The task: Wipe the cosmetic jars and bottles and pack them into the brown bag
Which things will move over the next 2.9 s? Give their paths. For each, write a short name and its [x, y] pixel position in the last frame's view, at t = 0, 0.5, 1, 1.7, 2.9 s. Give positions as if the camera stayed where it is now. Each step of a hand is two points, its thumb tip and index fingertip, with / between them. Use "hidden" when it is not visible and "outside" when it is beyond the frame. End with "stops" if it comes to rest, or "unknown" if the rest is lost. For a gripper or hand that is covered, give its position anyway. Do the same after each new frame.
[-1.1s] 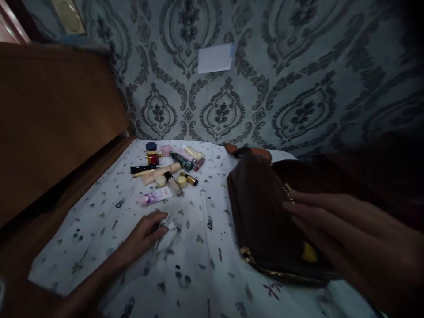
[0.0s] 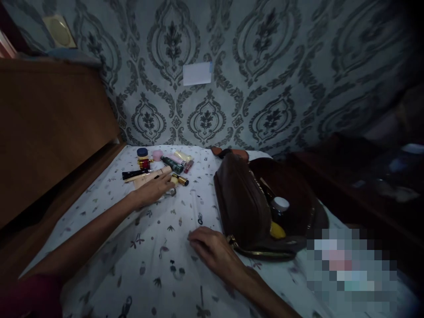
beige foundation bottle with black cap: [170, 186] [187, 225] [188, 232] [186, 223] [190, 233]
left hand: [162, 187]/[174, 188] [181, 229]/[201, 224] [190, 214]/[185, 219] [173, 198]/[182, 203] [181, 214]/[177, 221]
right hand: [194, 241]/[187, 245] [197, 205]/[187, 215] [190, 244]/[183, 223] [189, 233]/[185, 218] [188, 236]/[182, 233]

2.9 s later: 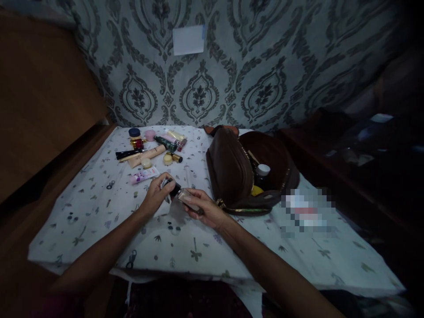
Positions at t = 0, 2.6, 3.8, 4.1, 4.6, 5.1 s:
beige foundation bottle with black cap: [185, 197] [181, 194] [191, 188] [193, 189] [200, 200] [297, 169]
white wipe: [167, 193] [172, 204] [175, 214] [171, 211] hidden hidden
left hand: [177, 181]/[174, 188] [173, 184]/[179, 183] [186, 198]/[189, 192] [179, 186]/[182, 193] [186, 191]/[187, 202] [269, 226]/[266, 199]
right hand: [184, 198]/[178, 198] [180, 205]/[186, 200] [200, 183]/[198, 175] [194, 188]/[194, 175] [203, 202]/[202, 195] [291, 165]/[297, 161]

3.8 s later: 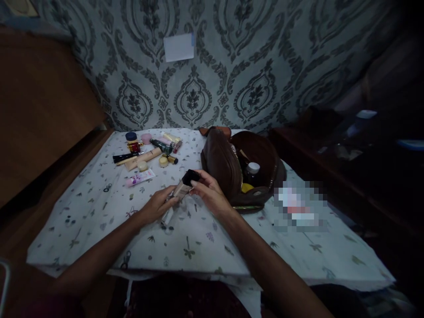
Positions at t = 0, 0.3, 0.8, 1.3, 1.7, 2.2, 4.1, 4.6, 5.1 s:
beige foundation bottle with black cap: [184, 187] [185, 189] [192, 198] [277, 165] hidden hidden hidden hidden hidden
left hand: [178, 197]/[182, 192] [172, 186]/[176, 193] [177, 190]/[180, 201] [257, 221]/[255, 195] [248, 224]/[256, 196] [246, 224]/[254, 197] [242, 223]/[255, 199] stops
right hand: [190, 182]/[189, 175] [185, 187]/[185, 175] [192, 200]/[192, 193] [271, 161]/[277, 157] [263, 171]/[262, 167] [259, 179]/[260, 170] [250, 188]/[250, 190] [248, 187]/[247, 187] [271, 175]/[265, 167]

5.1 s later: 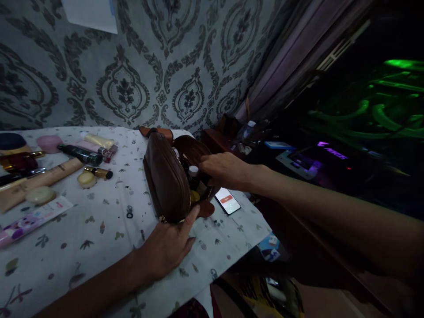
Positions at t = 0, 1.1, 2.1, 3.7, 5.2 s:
amber bottle with white cap: [193, 176] hidden [208, 174] hidden [201, 169]
left hand: [189, 236]/[197, 206] [189, 237]/[199, 206] [190, 235]/[199, 206] [200, 221]/[210, 200] [180, 219]/[194, 206]
right hand: [210, 181]/[204, 173] [207, 179]/[206, 183] [211, 173]/[211, 157] unknown

